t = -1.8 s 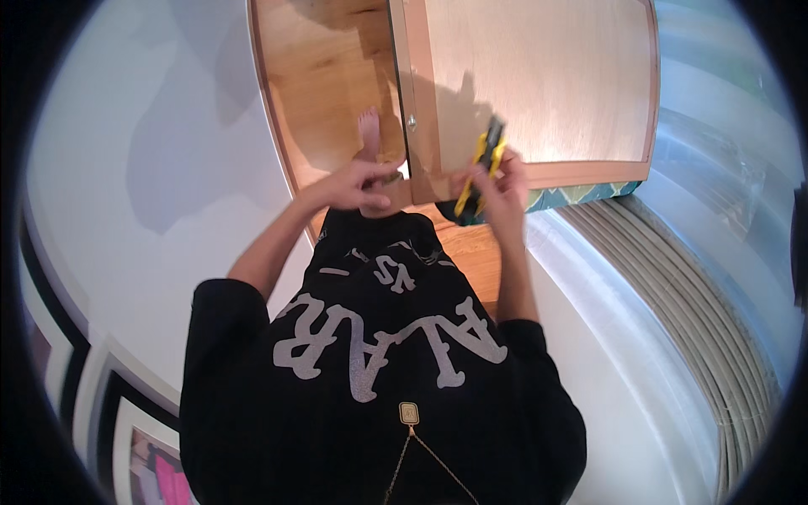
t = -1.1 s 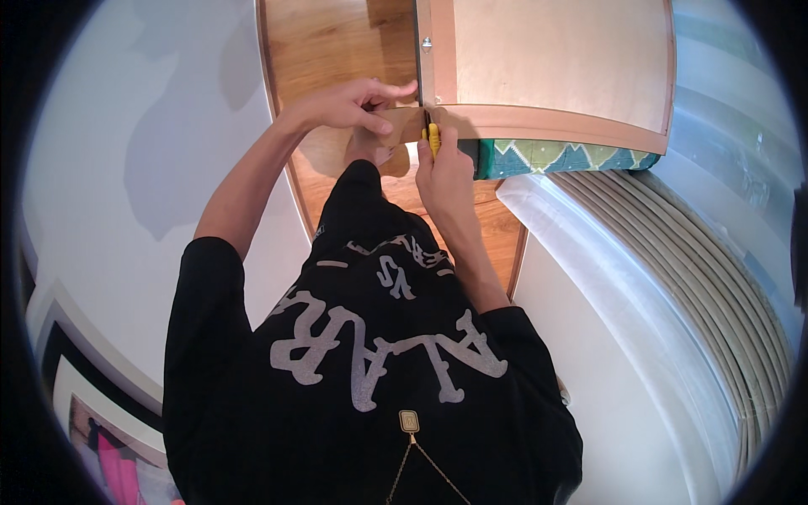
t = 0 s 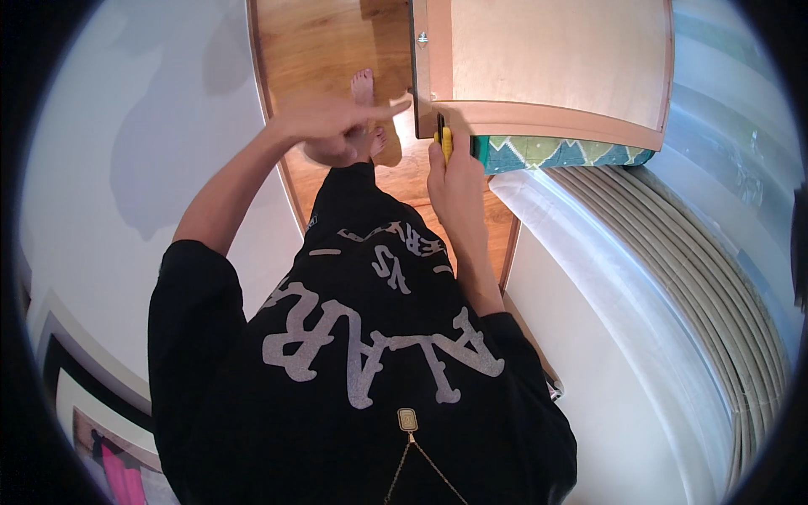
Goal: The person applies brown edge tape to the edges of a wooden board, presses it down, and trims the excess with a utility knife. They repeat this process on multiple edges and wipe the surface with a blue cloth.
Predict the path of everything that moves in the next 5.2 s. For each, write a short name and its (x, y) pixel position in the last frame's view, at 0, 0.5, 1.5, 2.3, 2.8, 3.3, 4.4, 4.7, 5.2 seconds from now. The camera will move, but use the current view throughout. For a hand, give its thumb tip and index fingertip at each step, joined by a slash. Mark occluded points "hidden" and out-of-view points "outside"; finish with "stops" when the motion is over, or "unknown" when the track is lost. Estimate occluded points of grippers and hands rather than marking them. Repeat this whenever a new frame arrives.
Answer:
yellow utility knife: (446, 141) (442, 130) (611, 151) (650, 146) (650, 146) (646, 172) (636, 32) stops
roll of brown tape: (333, 145) (332, 136) outside (528, 7) stops
crumpled blue-grey cloth: hidden hidden hidden hidden hidden hidden (634, 79) (553, 188) (536, 166)
left hand: (355, 154)/(407, 101) (350, 151)/(413, 115) (508, 29)/(564, 13) (603, 124)/(598, 119) (600, 123)/(595, 117) (600, 160)/(604, 144) (617, 52)/(627, 51) (550, 124)/(556, 105) (541, 120)/(538, 110)
right hand: (433, 146)/(447, 136) (432, 134)/(445, 126) (601, 157)/(617, 144) (647, 148)/(649, 143) (647, 149)/(648, 149) (645, 174)/(648, 156) (675, 88)/(699, 100) (574, 197)/(585, 201) (535, 142)/(544, 143)

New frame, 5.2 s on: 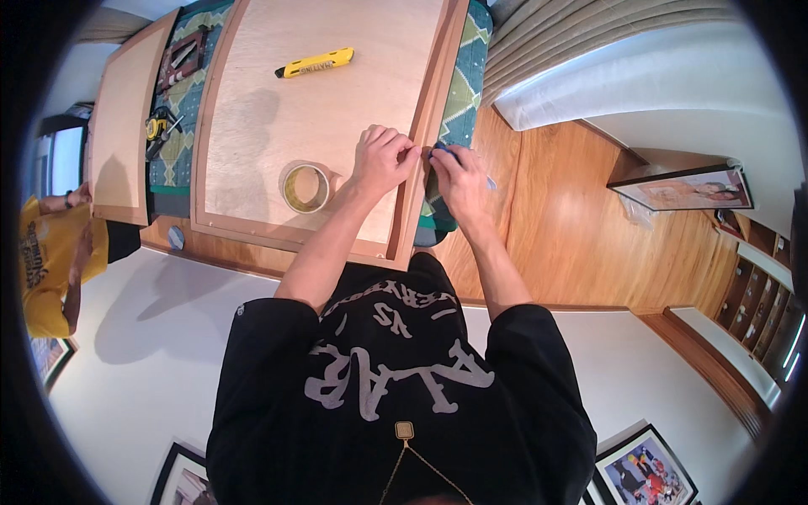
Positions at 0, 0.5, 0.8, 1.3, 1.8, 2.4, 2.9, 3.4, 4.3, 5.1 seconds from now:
crumpled blue-grey cloth: (460, 164) (462, 169) (463, 161) (488, 118) (506, 19) (500, 52) (470, 208) (441, 262) (501, 9) (443, 237)
right hand: (436, 161)/(438, 152) (427, 160)/(428, 152) (431, 154)/(430, 146) (445, 96)/(443, 92) (470, 3)/outside (450, 28)/(453, 26) (420, 182)/(421, 180) (404, 264)/(402, 257) outside (402, 245)/(400, 238)

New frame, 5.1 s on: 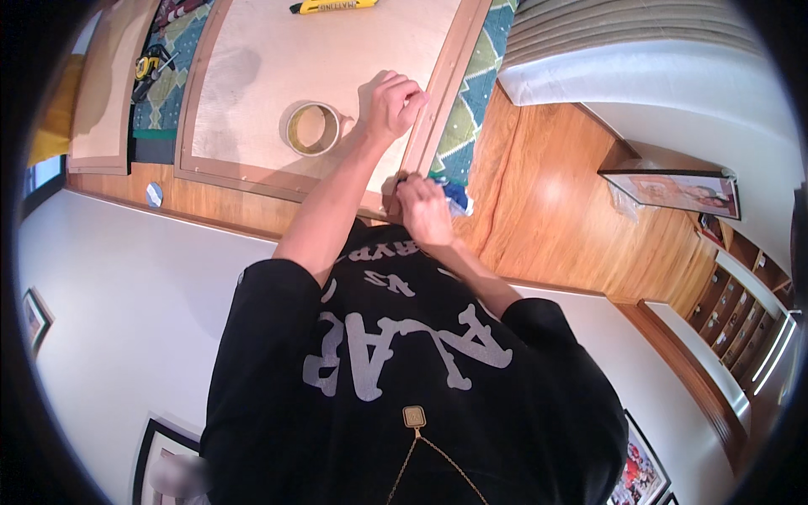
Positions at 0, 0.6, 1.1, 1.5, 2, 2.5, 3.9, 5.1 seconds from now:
roll of brown tape: (313, 129) (313, 129) (313, 129) (313, 129) (313, 129) (306, 118) (183, 164) outside
crumpled blue-grey cloth: (448, 197) (489, 83) outside (478, 93) (428, 196) (428, 9) stops
left hand: (424, 96)/(419, 98) (423, 98)/(418, 101) (428, 114)/(415, 112) (420, 102)/(406, 106) (400, 108)/(397, 85) (313, 122)/(311, 91) (176, 41)/(177, 37) outside
right hand: (404, 202)/(402, 194) (448, 69)/(449, 66) outside (428, 97)/(431, 93) (389, 205)/(394, 200) (343, 142)/(355, 111) (166, 178)/(183, 159) outside

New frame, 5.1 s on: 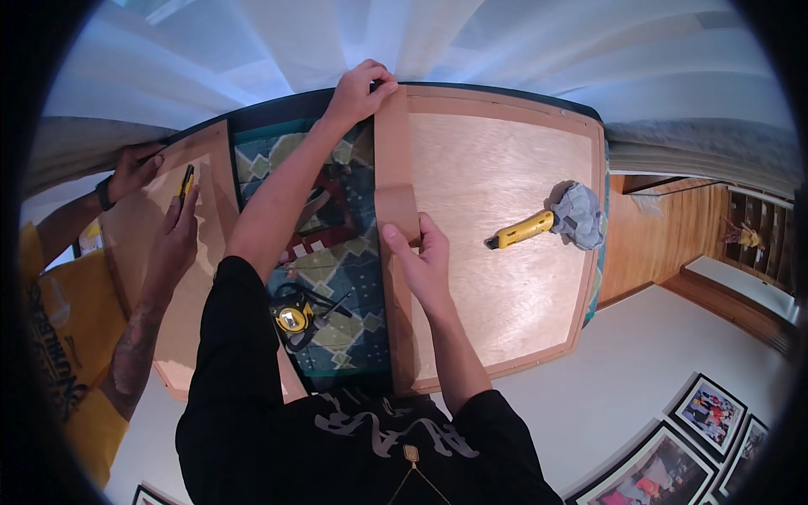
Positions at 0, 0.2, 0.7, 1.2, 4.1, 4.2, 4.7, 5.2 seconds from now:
roll of brown tape: (398, 215) (398, 213) (400, 212) (402, 211) (407, 411) (406, 411) (406, 412) (407, 403)

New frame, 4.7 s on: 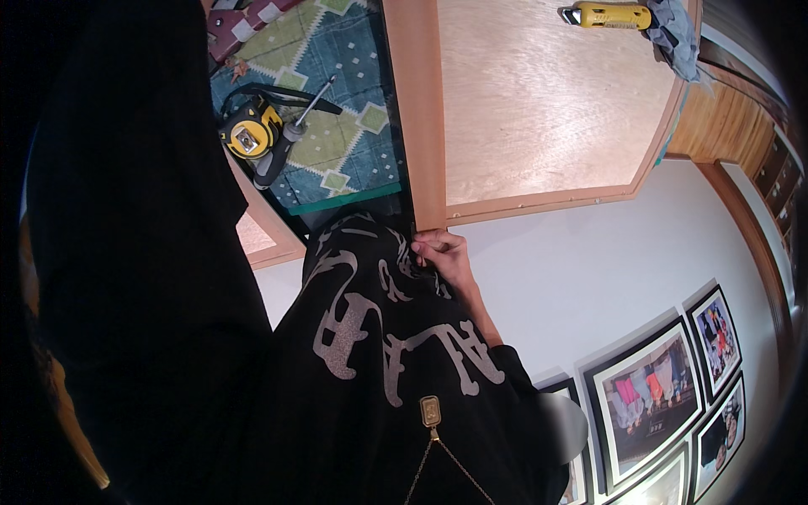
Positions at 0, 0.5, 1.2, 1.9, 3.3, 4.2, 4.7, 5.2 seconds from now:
yellow utility knife: (607, 15) (607, 15) (607, 15) outside (456, 225) (496, 219) (598, 117) (619, 95)
roll of brown tape: (428, 251) (430, 241) (429, 218) (420, 218) (426, 216) (422, 213) (508, 161) (518, 179)
right hand: (415, 246)/(414, 240) (410, 239)/(412, 231) (405, 227)/(399, 207) outside (473, 208)/(456, 192) (509, 202)/(494, 186) (576, 113)/(572, 99) (603, 92)/(594, 85)

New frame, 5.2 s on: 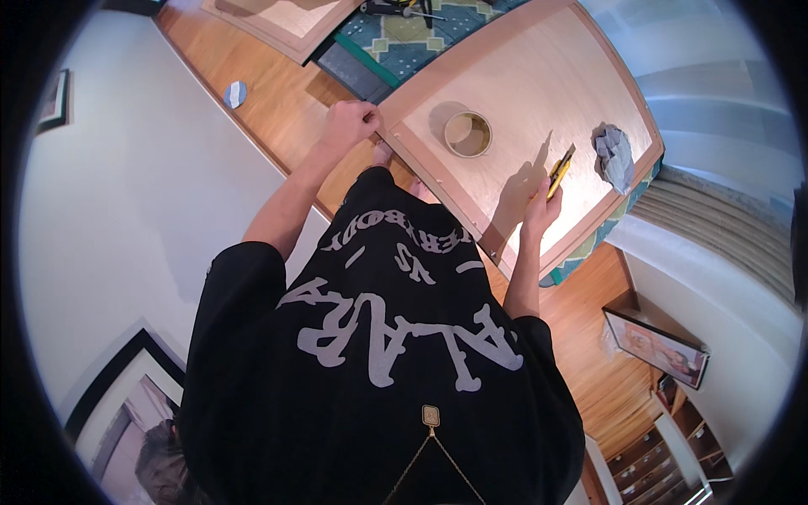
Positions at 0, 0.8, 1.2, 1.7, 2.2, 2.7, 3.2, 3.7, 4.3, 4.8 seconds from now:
yellow utility knife: (558, 174) (558, 185) (556, 196) (557, 197) (555, 197) (572, 180) (455, 151) (429, 142) (401, 142) (398, 140)
left hand: (374, 118)/(374, 113) (461, 50)/(457, 47) (539, 7)/(535, 2) outside (562, 4)/(563, 5) (507, 12)/(505, 1) (376, 119)/(367, 116) (390, 121)/(371, 115) (389, 143)/(376, 117) (390, 142)/(376, 117)
right hand: (546, 179)/(541, 181) (543, 190)/(537, 191) (540, 204)/(534, 204) (538, 206)/(530, 207) (539, 207)/(529, 209) (563, 189)/(564, 188) (452, 173)/(463, 144) (430, 161)/(440, 134) (412, 156)/(410, 130) (411, 154)/(408, 129)

